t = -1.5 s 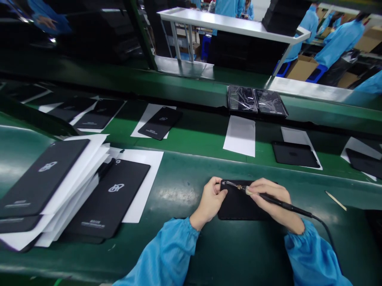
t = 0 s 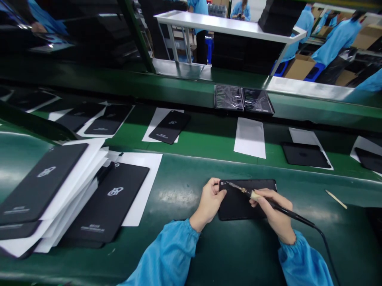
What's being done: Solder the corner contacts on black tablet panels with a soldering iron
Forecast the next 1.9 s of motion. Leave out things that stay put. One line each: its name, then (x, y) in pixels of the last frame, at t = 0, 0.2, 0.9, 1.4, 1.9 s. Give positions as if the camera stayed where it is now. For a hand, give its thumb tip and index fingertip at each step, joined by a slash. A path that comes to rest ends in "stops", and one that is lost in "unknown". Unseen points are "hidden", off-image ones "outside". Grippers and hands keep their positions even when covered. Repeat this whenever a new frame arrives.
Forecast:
corded soldering iron: (269, 203) (266, 205) (260, 210) (286, 199) (340, 191)
black tablet panel: (248, 199) (247, 198) (247, 197) (246, 196) (265, 165)
left hand: (230, 191)/(223, 186) (230, 190)/(223, 186) (228, 190)/(222, 185) (229, 189)/(222, 185) (238, 157)/(231, 157)
right hand: (257, 198)/(253, 194) (256, 200)/(251, 196) (250, 204)/(246, 198) (280, 191)/(276, 186) (341, 184)/(334, 180)

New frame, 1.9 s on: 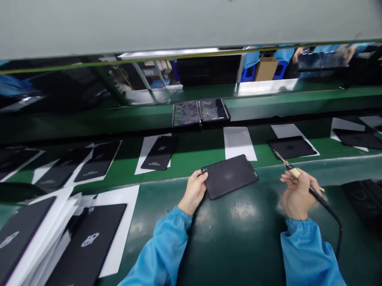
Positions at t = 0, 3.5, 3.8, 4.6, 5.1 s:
corded soldering iron: (304, 182) (252, 192) (233, 214) (231, 214) (232, 208)
black tablet panel: (230, 176) (220, 165) stops
black tablet panel: (160, 152) (229, 205) stops
left hand: (211, 171)/(207, 172) (201, 205)/(197, 201) stops
right hand: (303, 175)/(298, 172) (242, 192)/(239, 191) (224, 216)/(220, 213) (222, 215)/(216, 213) (222, 210)/(218, 209)

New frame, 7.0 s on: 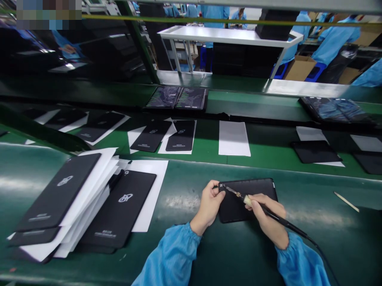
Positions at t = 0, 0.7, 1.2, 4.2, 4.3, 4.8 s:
corded soldering iron: (263, 209) (258, 212) (298, 178) (325, 179) (324, 180) (309, 181)
black tablet panel: (248, 200) (248, 199) (252, 196) (287, 146) stops
black tablet panel: (181, 135) (181, 135) (181, 135) hidden (221, 195) (238, 192)
right hand: (253, 202)/(247, 200) (249, 204)/(243, 202) (294, 175)/(290, 171) (329, 172)/(316, 170) (327, 175)/(315, 171) (311, 176)/(297, 172)

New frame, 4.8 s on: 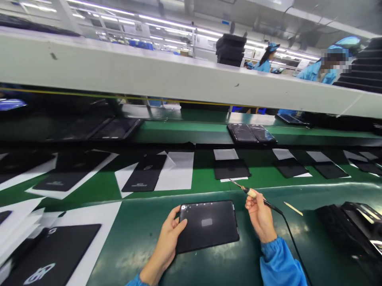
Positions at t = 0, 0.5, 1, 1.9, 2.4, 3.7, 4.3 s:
corded soldering iron: (259, 199) (229, 227) (221, 238) (223, 231) (220, 226) (224, 235) (221, 239)
black tablet panel: (207, 225) (198, 233) (200, 231) (201, 231) (199, 232) (202, 232) (203, 231)
left hand: (189, 219)/(184, 207) (190, 225)/(186, 221) stops
right hand: (258, 194)/(251, 192) (221, 225)/(218, 223) (211, 239)/(205, 235) (214, 233)/(209, 230) (209, 228)/(204, 226) (216, 230)/(212, 230) (213, 234)/(207, 234)

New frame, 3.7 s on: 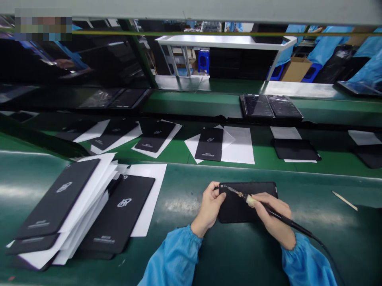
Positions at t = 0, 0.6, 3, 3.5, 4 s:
corded soldering iron: (266, 208) (261, 211) (329, 188) (324, 187) (316, 185)
black tablet panel: (248, 202) (248, 201) (302, 155) stops
black tablet panel: (209, 144) (209, 144) (234, 140) (220, 161) (224, 195)
left hand: (229, 193)/(223, 189) (229, 193)/(223, 189) (240, 154)/(227, 139) (206, 166)/(208, 156) (202, 174)/(199, 176)
right hand: (256, 202)/(252, 201) (252, 204)/(247, 203) (333, 179)/(318, 177) (326, 179)/(313, 177) (317, 178)/(305, 177)

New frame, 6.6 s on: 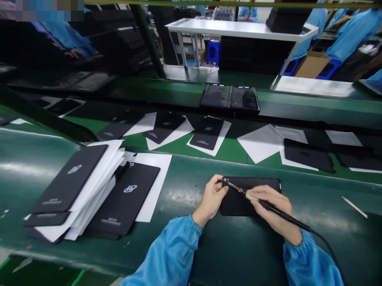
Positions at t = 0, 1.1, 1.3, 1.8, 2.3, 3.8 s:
corded soldering iron: (266, 205) (267, 198) (268, 197) (271, 200) (266, 198) (265, 208)
right hand: (253, 202)/(249, 198) (255, 196)/(249, 192) (254, 194)/(248, 191) (259, 196)/(255, 196) (252, 193)/(249, 192) (255, 199)/(249, 197)

